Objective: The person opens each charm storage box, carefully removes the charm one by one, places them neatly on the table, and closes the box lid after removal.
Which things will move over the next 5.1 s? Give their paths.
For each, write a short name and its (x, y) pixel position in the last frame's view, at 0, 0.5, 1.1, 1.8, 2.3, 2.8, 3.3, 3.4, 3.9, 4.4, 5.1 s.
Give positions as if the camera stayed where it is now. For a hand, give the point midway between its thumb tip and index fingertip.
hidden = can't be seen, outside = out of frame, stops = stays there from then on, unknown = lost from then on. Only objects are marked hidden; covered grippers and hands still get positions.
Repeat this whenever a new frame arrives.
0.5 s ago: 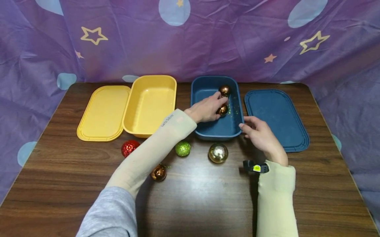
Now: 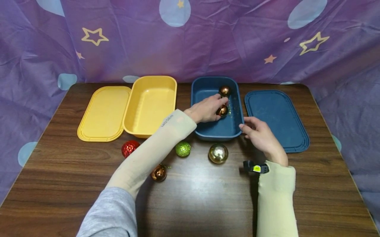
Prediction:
shiny copper ball ornament: (223, 111) (224, 108) (227, 103) (234, 100) (228, 107) (221, 121) (204, 141) (200, 143) (192, 156) (185, 168) (181, 175)
left hand: (229, 112) (230, 110) (236, 106) (244, 102) (240, 109) (233, 125) (216, 142) (213, 144) (203, 156) (194, 168) (189, 175)

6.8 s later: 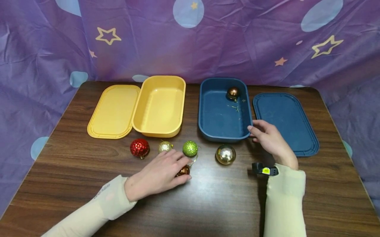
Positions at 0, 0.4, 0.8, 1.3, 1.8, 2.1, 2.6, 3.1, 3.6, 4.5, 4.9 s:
shiny copper ball ornament: (233, 93) (233, 93) (233, 93) (233, 93) (233, 93) (233, 93) (233, 93) (233, 96) (232, 98) (229, 103) (227, 107)
left hand: (196, 169) (198, 158) (204, 141) (217, 120) (235, 101) (242, 89) (240, 91) (240, 100) (239, 100) (234, 106) (233, 109)

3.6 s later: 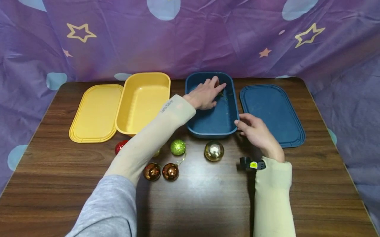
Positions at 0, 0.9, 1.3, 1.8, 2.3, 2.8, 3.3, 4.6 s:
shiny copper ball ornament: (218, 93) (216, 98) (214, 102) (214, 103) (216, 101) (219, 100) (221, 103) (211, 110)
left hand: (226, 95) (221, 101) (220, 104) (220, 104) (222, 102) (226, 102) (229, 105) (218, 112)

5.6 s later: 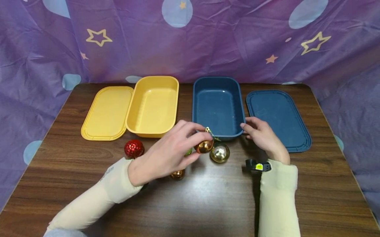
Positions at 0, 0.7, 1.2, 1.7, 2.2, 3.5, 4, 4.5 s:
shiny copper ball ornament: (204, 144) (201, 166) (202, 173) (203, 175) (202, 175) (198, 170) stops
left hand: (211, 146) (207, 166) (208, 173) (208, 175) (207, 175) (205, 162) (188, 135) (188, 116)

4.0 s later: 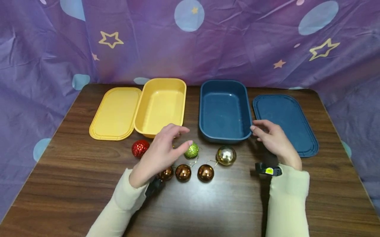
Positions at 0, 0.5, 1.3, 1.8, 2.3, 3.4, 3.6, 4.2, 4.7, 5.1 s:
blue plastic box lid: (286, 125) (286, 125) (286, 125) (286, 125) (285, 125) (289, 110) (290, 109) (285, 97) (269, 95) (249, 100)
left hand: (196, 137) (196, 117) (204, 123) (205, 123) (205, 123) (207, 125) stops
right hand: (256, 123) (285, 120) (326, 148) (321, 150) (320, 150) (319, 123) (319, 121) (315, 117) (299, 114) (276, 115)

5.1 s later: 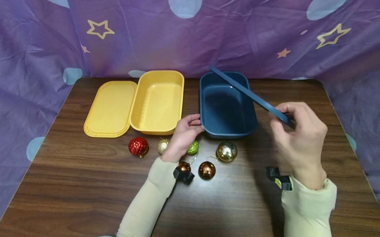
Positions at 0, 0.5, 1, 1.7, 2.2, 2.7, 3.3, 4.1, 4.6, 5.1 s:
blue plastic box lid: (252, 96) (229, 108) (226, 115) (225, 111) (227, 106) stops
left hand: (207, 121) (207, 121) (208, 122) (207, 121) (205, 118) (207, 120) (208, 121) (207, 119) (208, 119) (195, 109)
right hand: (281, 112) (252, 121) (227, 141) (217, 140) (217, 137) (217, 133) stops

